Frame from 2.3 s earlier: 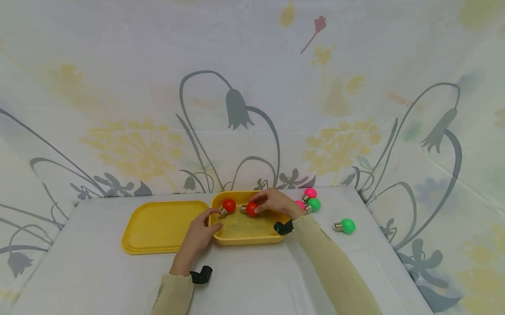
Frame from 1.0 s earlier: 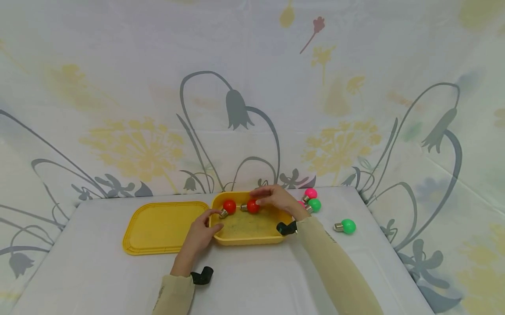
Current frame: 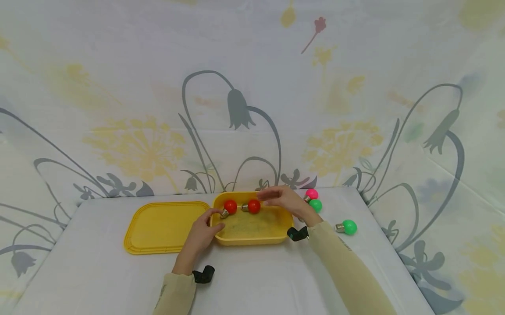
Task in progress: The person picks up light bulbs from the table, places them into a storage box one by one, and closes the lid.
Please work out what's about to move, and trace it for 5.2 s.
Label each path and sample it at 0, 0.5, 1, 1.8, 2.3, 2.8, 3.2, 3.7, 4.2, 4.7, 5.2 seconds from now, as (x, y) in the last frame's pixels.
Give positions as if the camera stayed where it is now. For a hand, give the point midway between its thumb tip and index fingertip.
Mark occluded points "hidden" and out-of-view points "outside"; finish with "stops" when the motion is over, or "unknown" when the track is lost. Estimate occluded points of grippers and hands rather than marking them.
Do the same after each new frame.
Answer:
right hand: (263, 199) (269, 200) (277, 201) (301, 204) (321, 205) (335, 209) (344, 211) (351, 216) (350, 220) (350, 223) (348, 224)

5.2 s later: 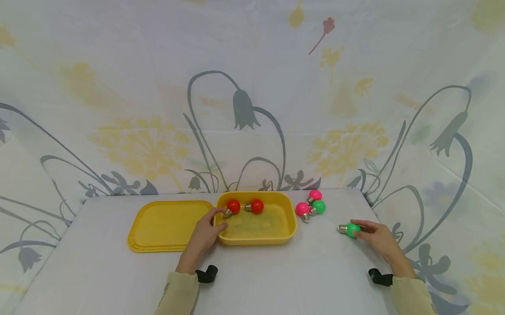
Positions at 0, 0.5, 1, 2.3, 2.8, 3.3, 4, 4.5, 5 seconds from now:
green light bulb: (351, 230) (350, 230) (350, 230) (348, 230) (343, 230) (333, 232) (324, 229) (317, 228) (311, 225)
right hand: (352, 226) (351, 228) (351, 228) (349, 227) (344, 226) (335, 228) (325, 227) (318, 224) (313, 221)

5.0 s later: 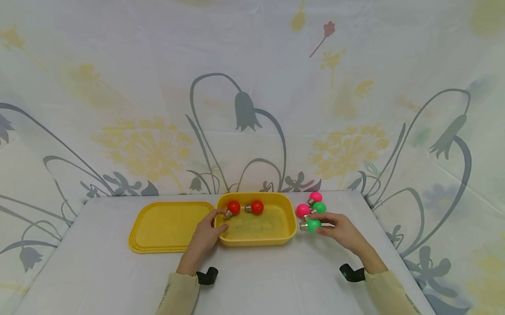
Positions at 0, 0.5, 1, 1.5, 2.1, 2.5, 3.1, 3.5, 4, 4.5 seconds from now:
green light bulb: (312, 226) (310, 221) (305, 219) (296, 216) (285, 213) (279, 211) (269, 209) (265, 208) (261, 207) (256, 208)
right hand: (314, 222) (312, 218) (307, 217) (298, 216) (287, 212) (280, 209) (270, 208) (267, 205) (262, 204) (258, 205)

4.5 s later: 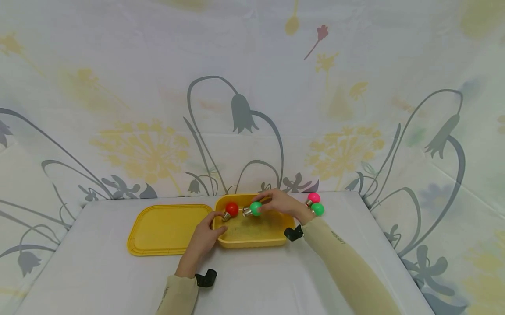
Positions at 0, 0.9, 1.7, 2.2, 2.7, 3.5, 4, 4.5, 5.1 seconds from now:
green light bulb: (254, 209) (247, 215) (240, 221) (240, 225) (240, 227) (243, 236) stops
right hand: (256, 206) (250, 210) (242, 218) (240, 220) (241, 222) (241, 216) (244, 211) (249, 208) (259, 204)

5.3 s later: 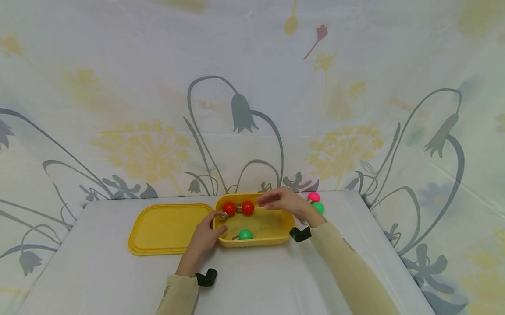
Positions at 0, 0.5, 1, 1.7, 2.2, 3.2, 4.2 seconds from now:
right hand: (263, 203) (274, 202) (283, 201) (298, 200) (308, 198) (317, 203) (316, 211)

